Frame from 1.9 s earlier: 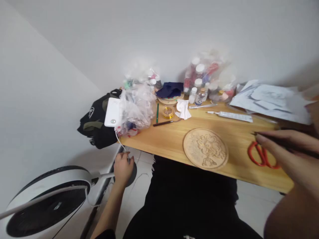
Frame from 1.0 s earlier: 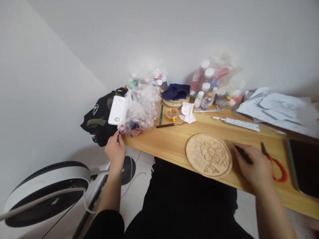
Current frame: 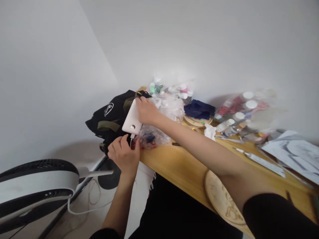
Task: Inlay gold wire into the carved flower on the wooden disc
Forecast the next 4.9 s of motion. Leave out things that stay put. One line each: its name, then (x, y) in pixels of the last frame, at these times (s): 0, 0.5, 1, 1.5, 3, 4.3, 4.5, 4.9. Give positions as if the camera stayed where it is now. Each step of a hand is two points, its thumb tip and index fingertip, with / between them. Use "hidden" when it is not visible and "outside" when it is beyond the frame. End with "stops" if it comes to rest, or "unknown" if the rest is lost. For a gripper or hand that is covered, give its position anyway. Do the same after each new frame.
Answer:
white charging cable: (131, 141) (131, 141) (133, 138) (132, 138) (132, 149) stops
left hand: (136, 137)/(128, 135) (133, 141)/(130, 142) (132, 139)/(132, 144) (133, 139)/(131, 142) (226, 166)/(226, 166) (224, 163)/(221, 159) (214, 139)/(211, 140) (198, 149)/(196, 148)
right hand: (142, 112)/(136, 101) (147, 115)/(142, 103) (147, 114)/(141, 103) (148, 114)/(142, 102) (250, 178)/(270, 192) (249, 175)/(262, 185) (249, 172)/(261, 185) (249, 171)/(260, 185)

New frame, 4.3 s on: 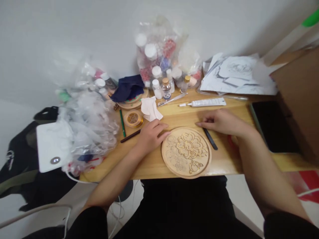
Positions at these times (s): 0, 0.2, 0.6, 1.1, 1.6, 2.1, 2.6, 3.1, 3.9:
spool of gold wire: (133, 119) (133, 119) (133, 119) (133, 119) (134, 120) (134, 120) (164, 198) (150, 177) (149, 215)
left hand: (168, 131)/(167, 128) (136, 119)/(139, 120) (137, 136)/(140, 133) (139, 134)/(140, 130) (139, 124)/(134, 116) (143, 123)/(138, 111) (149, 237)/(162, 161) (126, 181)/(150, 163) (134, 233)/(165, 235)
right hand: (196, 125)/(208, 127) (194, 123)/(207, 127) (194, 122)/(207, 127) (196, 121)/(205, 127) (196, 120)/(206, 126) (196, 120)/(206, 126) (204, 106)/(200, 115) (182, 175)/(161, 172) outside

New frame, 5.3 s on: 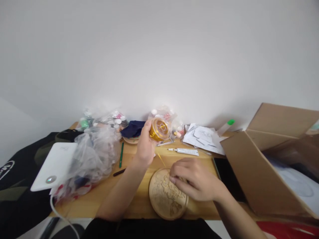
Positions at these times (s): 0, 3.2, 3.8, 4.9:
spool of gold wire: (159, 129) hidden (123, 123) (127, 117)
right hand: (172, 177)/(176, 186) (136, 107)/(131, 120) (168, 111)/(171, 119) (194, 175)/(202, 191)

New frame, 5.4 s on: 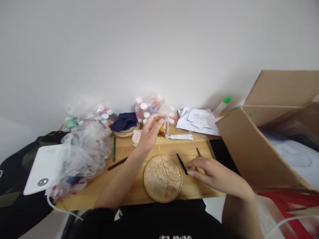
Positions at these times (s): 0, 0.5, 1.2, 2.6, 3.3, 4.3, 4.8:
spool of gold wire: (162, 127) (190, 141) (189, 144) (198, 136) (178, 122) (149, 116) (145, 122)
red-handled scissors: (200, 158) (200, 158) (200, 158) (200, 158) (202, 163) (201, 177) (172, 160)
left hand: (162, 119)/(164, 118) (198, 150)/(190, 124) (190, 156)/(180, 127) (192, 134)/(191, 138) (163, 114)/(170, 141) (130, 112)/(153, 132) (121, 124)/(149, 134)
right hand: (186, 171)/(183, 168) (183, 158)/(187, 127) (185, 153)/(188, 132) (193, 146)/(213, 122) (203, 169)/(206, 163) (188, 182)/(198, 187) (165, 158)/(180, 165)

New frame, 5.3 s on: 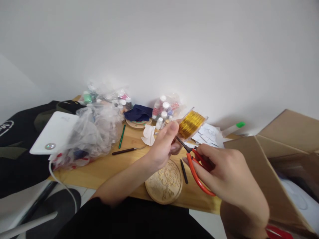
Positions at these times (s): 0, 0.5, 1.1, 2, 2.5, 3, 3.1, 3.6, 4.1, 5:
spool of gold wire: (191, 124) (191, 125) (191, 125) (189, 120) (194, 121) (197, 130) (198, 133) (207, 155) (200, 152) (131, 135)
red-handled scissors: (196, 163) (197, 164) (198, 166) (207, 181) (201, 174) stops
left hand: (176, 119)/(180, 138) (177, 120)/(181, 138) (178, 119)/(181, 138) (179, 116)/(172, 140) (186, 117)/(180, 140) (182, 126)/(192, 126) (183, 131)/(191, 126) (201, 191)/(193, 128) (206, 182)/(188, 128) (134, 140)/(126, 137)
right hand: (192, 155)/(208, 169) (192, 157)/(208, 172) (192, 159)/(209, 175) (204, 177)/(209, 187) (203, 169)/(202, 172) (206, 143)/(202, 115) (211, 141)/(205, 118) (228, 149)/(226, 138) (216, 140)/(216, 138) unknown

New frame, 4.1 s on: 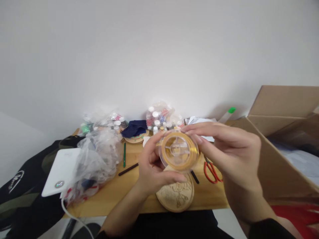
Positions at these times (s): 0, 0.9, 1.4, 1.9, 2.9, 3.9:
spool of gold wire: (179, 151) (132, 151) (128, 148) stops
length of gold wire: hidden (106, 237) (111, 225) (114, 229) (157, 220) (184, 218)
left hand: (186, 177)/(166, 133) (136, 154)/(128, 154) (132, 150)/(124, 148) (133, 150)/(128, 146) (130, 205)/(132, 214) (179, 219)/(178, 234)

